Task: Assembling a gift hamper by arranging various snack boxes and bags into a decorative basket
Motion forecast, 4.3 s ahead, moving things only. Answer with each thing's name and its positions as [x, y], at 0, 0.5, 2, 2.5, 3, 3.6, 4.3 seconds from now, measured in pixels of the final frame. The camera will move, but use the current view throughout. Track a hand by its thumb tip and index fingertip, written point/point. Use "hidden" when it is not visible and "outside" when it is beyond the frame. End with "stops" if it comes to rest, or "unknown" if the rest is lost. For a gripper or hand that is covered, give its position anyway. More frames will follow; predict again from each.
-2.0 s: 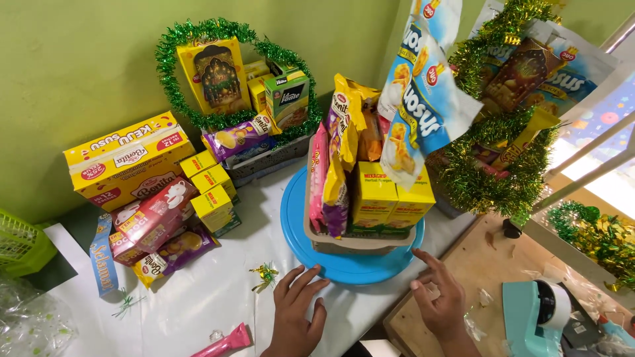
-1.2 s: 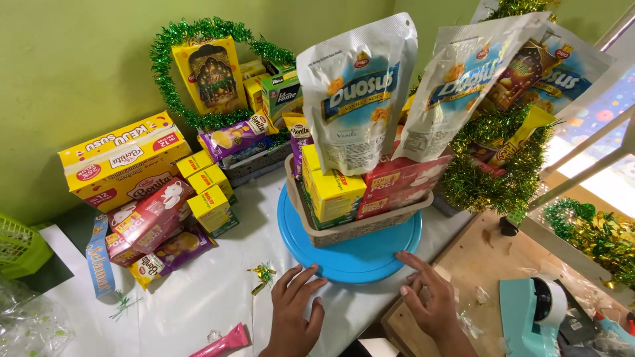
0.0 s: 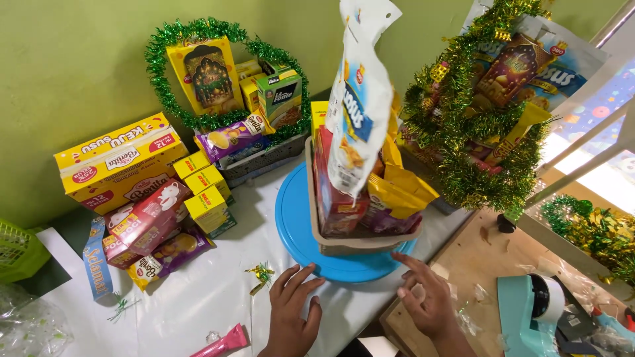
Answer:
left hand: [313, 299]/[322, 281] [307, 308]/[316, 301] unknown
right hand: [400, 288]/[397, 259] [400, 290]/[394, 266] [396, 293]/[398, 266] [391, 293]/[391, 261] [385, 302]/[383, 270] [532, 333]/[527, 311] [553, 342]/[544, 345]

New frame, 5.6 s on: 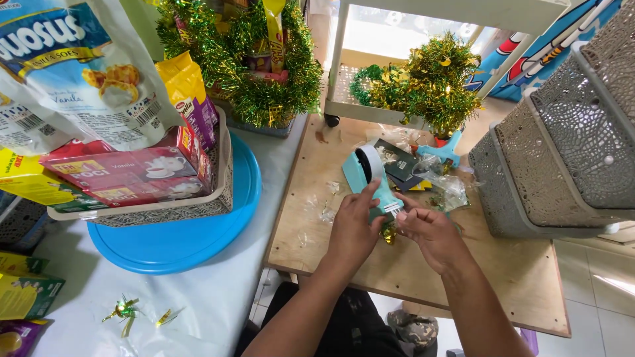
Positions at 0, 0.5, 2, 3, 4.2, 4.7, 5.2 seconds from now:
round blue turntable: [174, 201] [174, 201] [174, 201] [162, 211] [122, 227] stops
beige basket filled with snacks: [141, 174] [141, 174] [141, 174] [147, 173] [95, 185] stops
piece of clear tape: hidden [397, 219] [73, 245] hidden [144, 164] outside [19, 61]
left hand: [384, 222]/[378, 181] [382, 222]/[381, 185] [22, 289]/outside outside outside outside outside
right hand: [398, 213]/[405, 226] [394, 224]/[400, 233] [125, 241]/[139, 231] [206, 276]/[215, 275] [161, 172]/[172, 171] outside/[19, 73] [17, 57]/[66, 63]

